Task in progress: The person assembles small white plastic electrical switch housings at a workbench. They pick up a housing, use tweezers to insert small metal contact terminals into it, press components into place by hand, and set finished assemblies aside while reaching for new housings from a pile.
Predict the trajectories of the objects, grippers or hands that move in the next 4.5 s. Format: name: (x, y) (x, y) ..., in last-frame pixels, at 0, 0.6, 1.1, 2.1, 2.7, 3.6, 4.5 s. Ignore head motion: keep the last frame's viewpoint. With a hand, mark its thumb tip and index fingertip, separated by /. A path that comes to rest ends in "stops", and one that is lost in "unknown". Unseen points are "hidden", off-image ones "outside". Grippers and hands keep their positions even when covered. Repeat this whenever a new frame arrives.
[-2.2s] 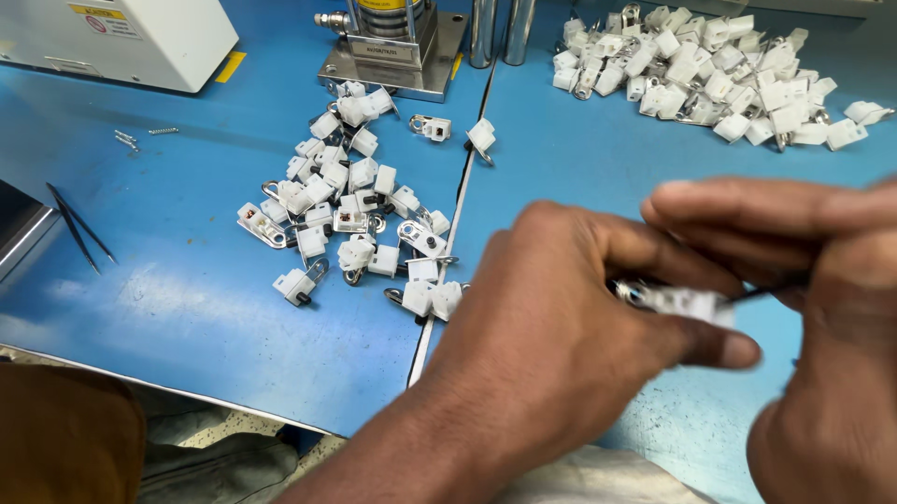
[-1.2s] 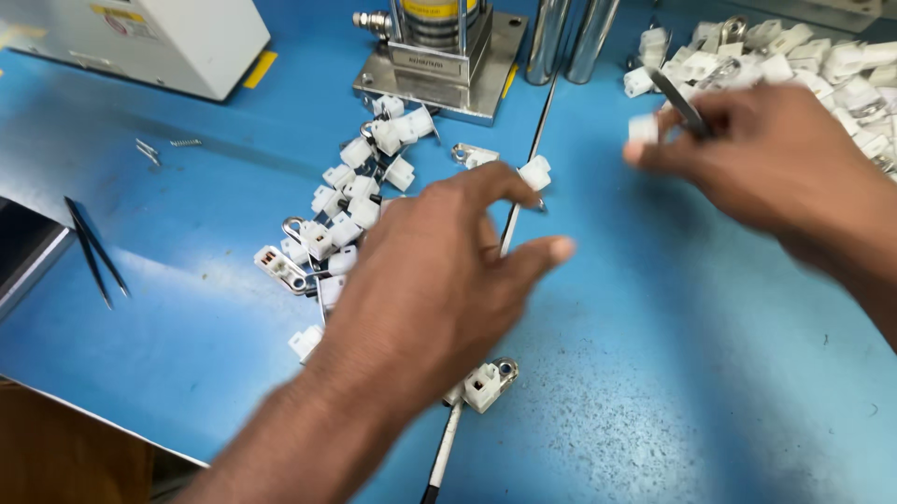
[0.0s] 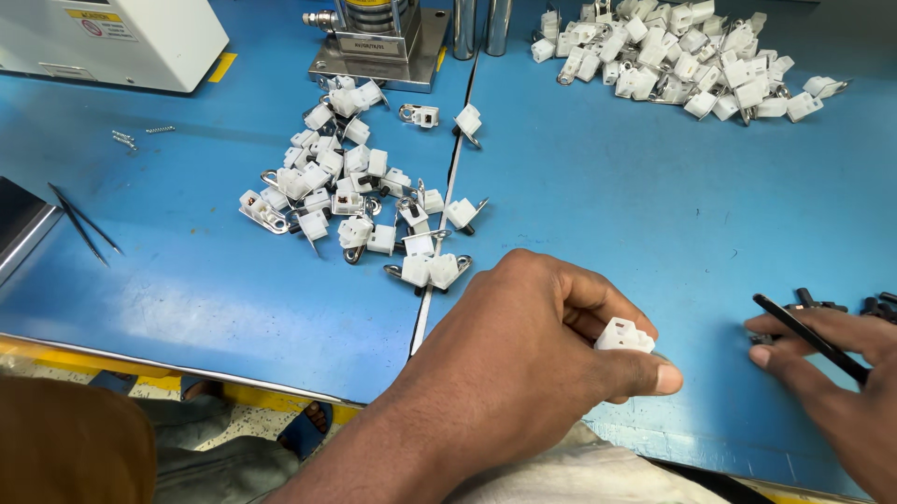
metal tweezers: (813, 340) (835, 268) (782, 281) (761, 212) (730, 101) (829, 314) (751, 240)
white switch housing: (624, 337) (639, 334) (636, 341) (599, 308) (528, 262) (453, 214) hidden
white switch housing: hidden hidden hidden hidden hidden (617, 308) (586, 256)
black plunger with copper contacts: (761, 337) (726, 311) (649, 320) hidden hidden hidden hidden
left hand: (678, 387)/(640, 362) (687, 384)/(642, 351) (708, 391)/(664, 365) (641, 348)/(612, 329) (498, 188)/(493, 160) (665, 340)/(632, 318) (635, 262)/(613, 248)
right hand: (750, 357)/(753, 327) (714, 310)/(732, 309) (709, 322)/(719, 301) (824, 152)/(804, 133) (695, 127)/(721, 147) (762, 350)/(785, 339) (704, 251)/(695, 246)

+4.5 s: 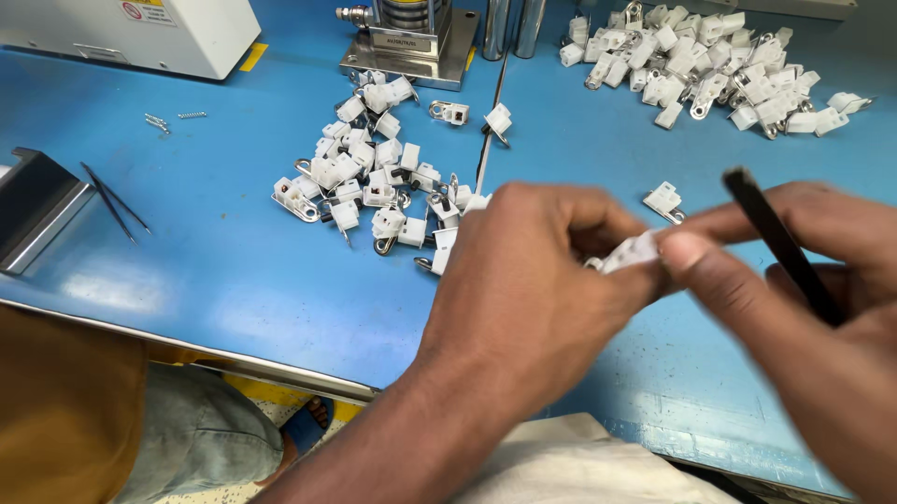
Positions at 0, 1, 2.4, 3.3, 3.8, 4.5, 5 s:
metal tweezers: (785, 249) (752, 196) (718, 316) (893, 274) (849, 315) (760, 212) (737, 192)
white switch housing: (632, 253) (662, 229) (498, 225) (498, 225) (498, 225) hidden hidden
white switch housing: (663, 200) (663, 200) (647, 312) (715, 294) (704, 282) (690, 266) (579, 261)
black plunger with copper contacts: hidden hidden hidden (727, 264) (709, 275) (694, 261) hidden
left hand: (677, 262)/(650, 250) (689, 273)/(654, 257) (662, 299)/(647, 318) (734, 316)/(696, 300) (719, 310)/(687, 292) (702, 299)/(667, 299) (589, 271)/(570, 289)
right hand: (737, 258)/(726, 253) (830, 100)/(734, 130) (677, 337)/(682, 328) (778, 271)/(744, 251) (814, 159)/(770, 160) (844, 28)/(716, 102) (738, 133)/(725, 129)

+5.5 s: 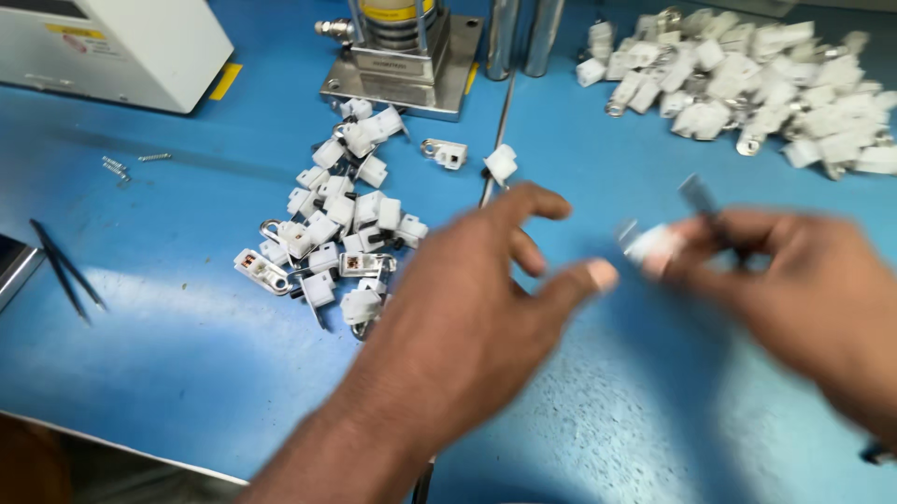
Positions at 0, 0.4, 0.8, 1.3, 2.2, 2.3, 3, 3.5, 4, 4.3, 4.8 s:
metal tweezers: (715, 224) outside outside (834, 371) outside outside (800, 99) (790, 274) outside outside (889, 426)
white switch housing: (494, 360) (435, 353) stops
white switch housing: (652, 248) (684, 464) outside outside (771, 492) outside (495, 294) (500, 302) (504, 311) stops
white switch housing: hidden hidden hidden hidden hidden hidden (756, 133) (712, 315) outside outside outside
black plunger with copper contacts: hidden hidden hidden hidden hidden hidden hidden hidden (846, 350) (855, 298) hidden
left hand: (605, 281)/(557, 233) outside/(672, 498) outside outside/(733, 501) outside/(771, 477) outside/(813, 474) (511, 308)/(464, 282) (708, 400)/(643, 311) outside/(780, 470) outside outside
right hand: (667, 274)/(680, 258) (812, 419)/(805, 394) (837, 383)/(835, 367) (748, 398)/(763, 407) outside unknown

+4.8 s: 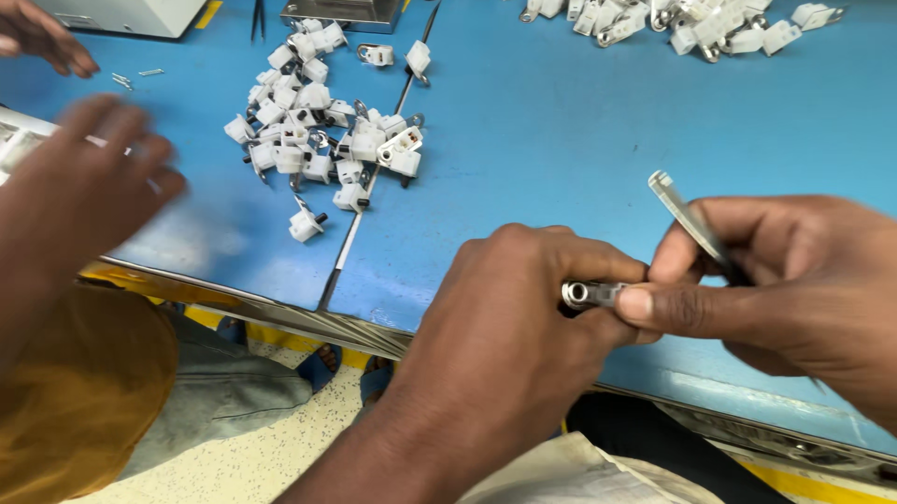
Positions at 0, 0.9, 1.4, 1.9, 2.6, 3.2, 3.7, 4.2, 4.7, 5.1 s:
metal tweezers: (708, 241) (554, 224) (716, 21) (623, 135) (826, 231) (740, 255) (735, 183) (650, 191) (626, 148) (605, 90)
white switch housing: (603, 294) (515, 254) (412, 197) (407, 182) (400, 161) (400, 161) (400, 161) (400, 161) (400, 161) hidden
white switch housing: hidden hidden (711, 44) (580, 167) (492, 279) (525, 269) (485, 229) (496, 249) (485, 216) (470, 200)
black plunger with copper contacts: hidden hidden hidden hidden (720, 279) hidden hidden (639, 260) (639, 251) hidden
left hand: (637, 321)/(642, 290) (554, 287)/(561, 257) (445, 216)/(416, 204) (482, 234)/(466, 137) (538, 304)/(521, 306) (570, 296)/(545, 298) (537, 253)/(495, 255) (534, 285)/(502, 280) (532, 254)/(498, 257) (500, 217)/(485, 221)
right hand: (648, 290)/(675, 292) (591, 145)/(560, 151) (668, 62)/(697, 47) (604, 186)/(604, 186) (767, 267)/(764, 256) (695, 286)/(727, 290) (631, 221)/(642, 266) (708, 94)/(691, 77) (681, 74)/(638, 72) (611, 44)/(584, 44)

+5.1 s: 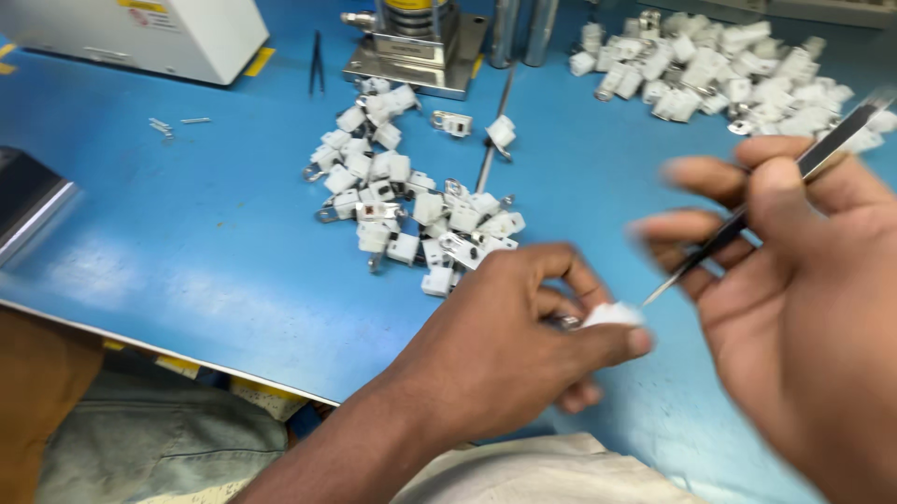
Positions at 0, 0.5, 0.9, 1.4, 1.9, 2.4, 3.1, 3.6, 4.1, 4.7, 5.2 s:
metal tweezers: (757, 207) (712, 90) (723, 95) (863, 333) outside (837, 335) (778, 245) (848, 308) outside (781, 274) (756, 241)
white switch housing: (611, 318) (498, 243) (502, 246) (507, 250) hidden hidden hidden hidden hidden hidden hidden
white switch housing: hidden hidden (687, 114) (618, 369) (674, 348) (641, 363) (618, 333) (528, 283) (461, 245) stops
white switch housing: hidden hidden hidden hidden hidden hidden hidden (804, 138) (631, 368) (661, 354) (630, 342)
black plunger with copper contacts: (763, 350) (763, 350) (763, 350) (751, 341) (711, 300) (664, 360) hidden hidden hidden hidden hidden
black plunger with copper contacts: hidden hidden hidden hidden hidden hidden hidden hidden (866, 388) (663, 337) hidden
left hand: (637, 336)/(598, 326) (514, 266)/(476, 207) (602, 291)/(587, 241) (668, 405)/(635, 400) (715, 397)/(680, 353) (691, 401)/(658, 367) (656, 350)/(609, 347) (543, 224)/(518, 191) (683, 401)/(653, 379) (706, 410)/(688, 380) (697, 383)/(688, 346)
right hand: (773, 164)/(731, 157) (674, 114)/(710, 106) (686, 131)/(718, 124) (742, 357)/(753, 334) (771, 312)/(769, 299) (780, 237)/(737, 234) (820, 214)/(809, 213) (766, 164)/(779, 149) (829, 394)/(828, 366) (726, 325)/(743, 332) (695, 314)/(713, 331)

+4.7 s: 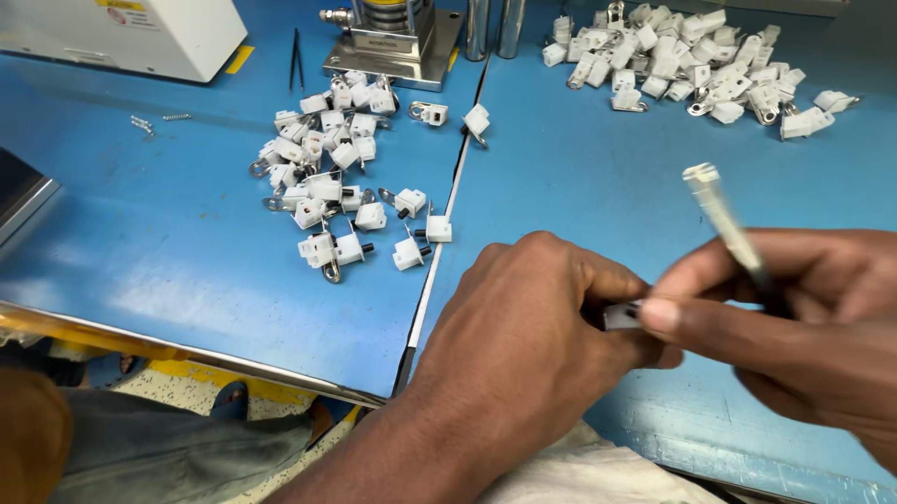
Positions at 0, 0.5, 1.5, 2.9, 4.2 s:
metal tweezers: (740, 245) (715, 214) (722, 266) (708, 314) hidden
white switch housing: (624, 316) (592, 304) (657, 309) (455, 244) (455, 244)
white switch housing: hidden hidden hidden (616, 312) (632, 349)
left hand: (665, 366)/(651, 342) (653, 337)/(647, 307) (712, 356)/(664, 352) (669, 320)/(636, 305) (662, 370)/(623, 365)
right hand: (692, 296)/(709, 302) (662, 286)/(681, 303) (803, 207)/(755, 198) (700, 358)/(699, 312) (848, 404)/(854, 387)

